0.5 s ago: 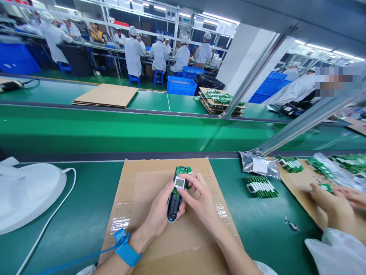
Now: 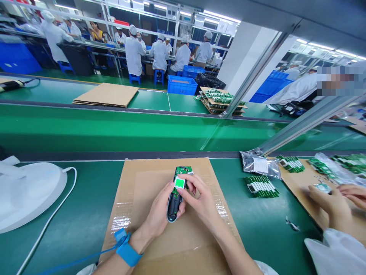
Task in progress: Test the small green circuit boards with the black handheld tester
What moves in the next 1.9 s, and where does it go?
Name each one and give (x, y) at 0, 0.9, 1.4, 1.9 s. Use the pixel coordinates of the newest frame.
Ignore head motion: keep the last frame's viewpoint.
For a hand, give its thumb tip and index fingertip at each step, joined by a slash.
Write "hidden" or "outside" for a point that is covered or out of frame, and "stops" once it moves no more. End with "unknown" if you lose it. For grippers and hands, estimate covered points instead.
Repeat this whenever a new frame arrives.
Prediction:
black handheld tester: (174, 201) (174, 201) (175, 198) (170, 186)
small green circuit board with display: (180, 183) (180, 183) (181, 182) (200, 172)
left hand: (175, 181)/(188, 188) (175, 182)/(188, 190) (174, 181)/(186, 184) (169, 177)/(173, 171)
right hand: (180, 187)/(178, 178) (180, 188)/(177, 178) (180, 187)/(179, 179) (198, 171)/(200, 169)

